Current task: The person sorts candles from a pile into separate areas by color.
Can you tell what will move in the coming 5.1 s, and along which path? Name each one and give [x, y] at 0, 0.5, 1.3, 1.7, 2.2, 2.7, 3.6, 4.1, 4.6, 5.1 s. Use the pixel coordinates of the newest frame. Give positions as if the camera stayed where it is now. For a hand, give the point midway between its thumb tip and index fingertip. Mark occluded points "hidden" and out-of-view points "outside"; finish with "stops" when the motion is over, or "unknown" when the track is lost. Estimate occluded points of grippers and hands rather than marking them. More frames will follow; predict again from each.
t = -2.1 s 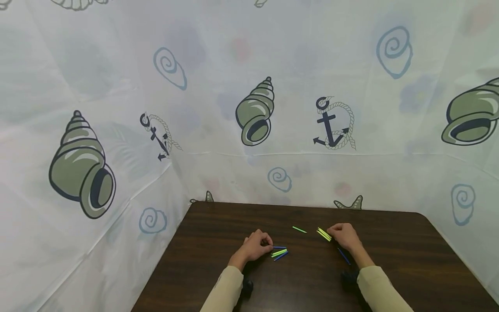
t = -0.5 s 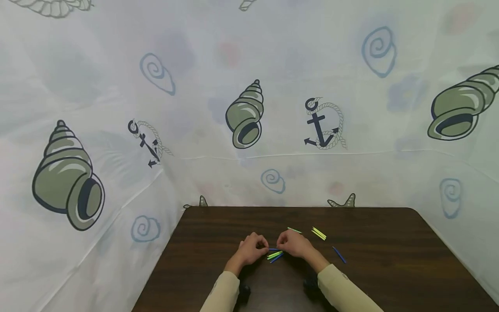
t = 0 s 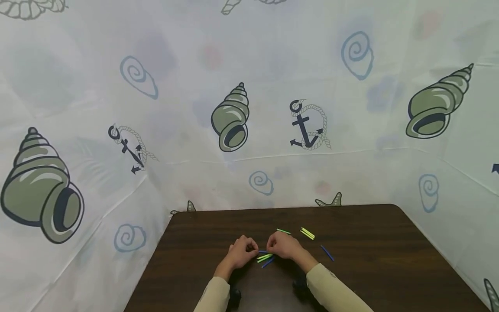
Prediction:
blue candle: [264, 252] [263, 252] [264, 248] [275, 245] [292, 244] [313, 241] [327, 249] stops
right hand: [262, 251] [262, 251] [265, 250] [275, 249] [292, 249] [312, 249] [326, 256] [328, 257] [313, 237] [278, 245]

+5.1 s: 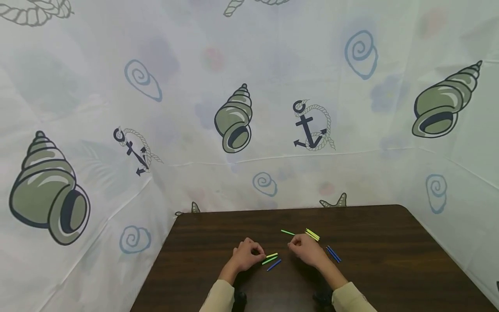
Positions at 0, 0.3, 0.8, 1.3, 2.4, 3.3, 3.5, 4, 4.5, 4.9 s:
yellow candle: [271, 256] [271, 255] [270, 255] [269, 255] [271, 252] [305, 230] [311, 229] stops
right hand: [283, 247] [273, 250] [268, 252] [270, 254] [274, 256] [307, 236] [312, 235] [317, 236] [314, 236] [313, 235]

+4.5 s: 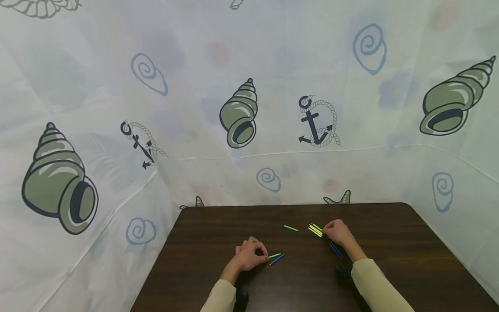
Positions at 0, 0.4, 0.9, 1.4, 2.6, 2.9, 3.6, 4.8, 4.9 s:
green candle: [274, 256] [274, 255] [274, 254] [271, 255] [271, 255] [271, 255] [279, 245] [292, 226] [291, 225]
right hand: [318, 233] [316, 231] [291, 235] [269, 253] [269, 254] [269, 255] [279, 247] [293, 228] [293, 227]

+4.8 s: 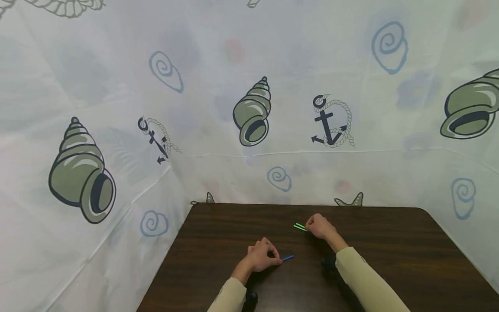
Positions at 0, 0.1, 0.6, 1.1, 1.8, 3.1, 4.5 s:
blue candle: [287, 258] [287, 259] [287, 260] [287, 260] [284, 262] [284, 261] [345, 243]
right hand: [303, 228] [303, 228] [300, 228] [298, 225] [279, 259] [283, 262] [342, 249]

